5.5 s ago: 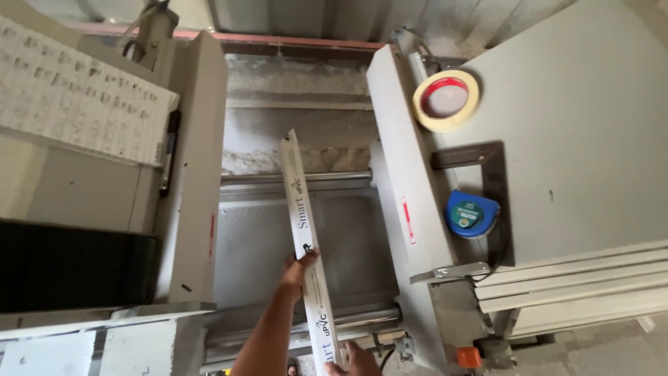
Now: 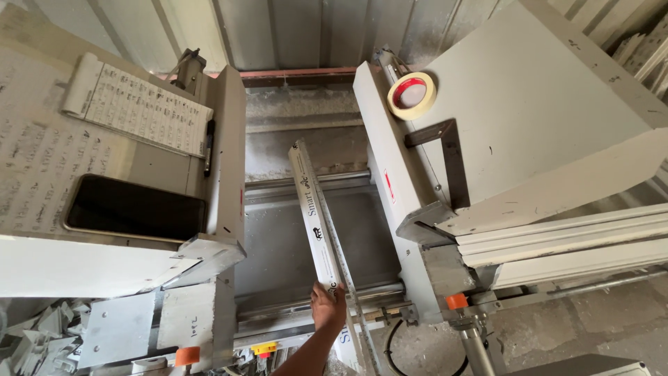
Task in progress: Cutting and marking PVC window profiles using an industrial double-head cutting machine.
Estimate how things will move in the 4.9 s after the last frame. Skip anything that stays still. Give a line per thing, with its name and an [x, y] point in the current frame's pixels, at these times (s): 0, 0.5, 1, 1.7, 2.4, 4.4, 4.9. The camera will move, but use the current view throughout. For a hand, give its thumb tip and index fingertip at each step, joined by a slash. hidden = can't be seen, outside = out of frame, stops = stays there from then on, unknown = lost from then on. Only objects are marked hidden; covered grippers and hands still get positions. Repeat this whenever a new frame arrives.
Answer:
white mitred PVC profile: [324, 251] [323, 250] [325, 244] [356, 242] [369, 242] [321, 268] [294, 245]
blue and white tape measure: hidden hidden hidden outside outside hidden [426, 176]
left hand: [343, 286]/[321, 284] [341, 286]/[318, 282] [338, 282]/[318, 279] [346, 284]/[327, 280] [358, 283]/[330, 278] [348, 318]/[315, 312] [359, 324]/[317, 309]

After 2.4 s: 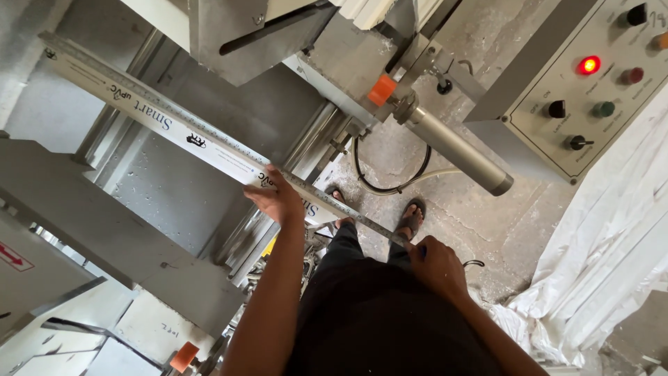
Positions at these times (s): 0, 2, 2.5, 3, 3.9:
white mitred PVC profile: [200, 142] [162, 238] [91, 257] [94, 256] [37, 282]
white mitred PVC profile: hidden hidden hidden [216, 164] [208, 190]
blue and white tape measure: [420, 252] hidden outside [5, 26] [5, 26]
left hand: [271, 166]/[247, 182] [292, 201]/[265, 219] [304, 200]/[260, 219] [284, 234]/[253, 242] [274, 250]/[222, 277]

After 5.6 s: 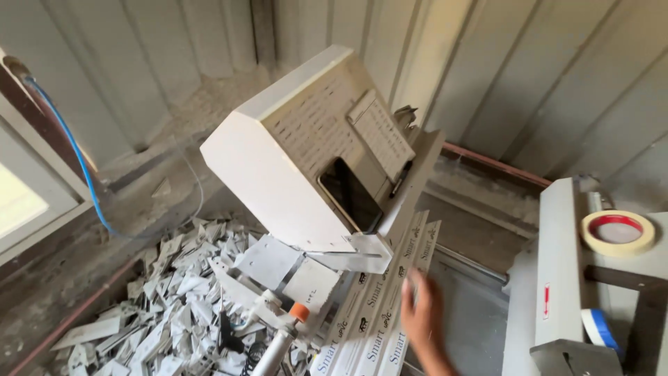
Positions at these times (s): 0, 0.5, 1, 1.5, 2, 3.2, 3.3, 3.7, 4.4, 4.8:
white mitred PVC profile: [352, 298] [352, 298] [352, 298] [352, 298] [327, 345] [335, 342] stops
white mitred PVC profile: [374, 301] [374, 301] [374, 301] [374, 301] [374, 301] [374, 301] [374, 301] [374, 301] [374, 301] [305, 356]
black marker pen: [401, 179] [397, 185] [396, 304] outside [346, 368] [340, 362] [341, 364] [346, 361] [357, 361] [352, 371]
right hand: [406, 285]/[411, 271] [410, 190]/[389, 183] [391, 293]/[385, 284] outside [328, 360]/[325, 361] [321, 363]/[323, 359] [323, 362]/[324, 359] [324, 367]/[327, 362] [337, 367]/[339, 364] outside/[337, 371]

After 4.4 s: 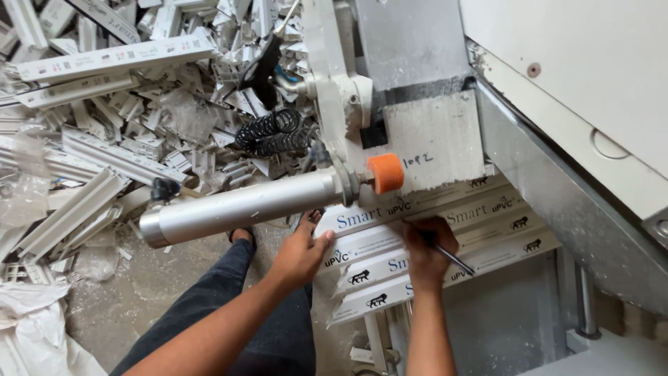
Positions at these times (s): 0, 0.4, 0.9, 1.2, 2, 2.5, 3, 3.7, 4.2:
white mitred PVC profile: [444, 217] [439, 213] [438, 216] [439, 215] [440, 218] [440, 218] [456, 211] stops
black marker pen: [444, 252] [429, 255] [432, 260] [428, 261] [436, 263] [440, 266] [422, 235] [419, 227] [422, 228]
left hand: [333, 231]/[318, 221] [336, 244]/[330, 258] [335, 245]/[329, 259] [335, 246]/[328, 259] [336, 248]/[328, 260] [337, 249]/[327, 263] [333, 248]/[326, 263] [335, 255]/[323, 265] [337, 256]/[325, 265]
right hand: [410, 229]/[416, 230] [398, 233]/[408, 234] [403, 233]/[411, 234] [402, 232]/[412, 235] [407, 237]/[415, 240] [425, 232]/[426, 231] [400, 219]/[433, 211] [407, 220]/[426, 215] [420, 214]/[432, 216]

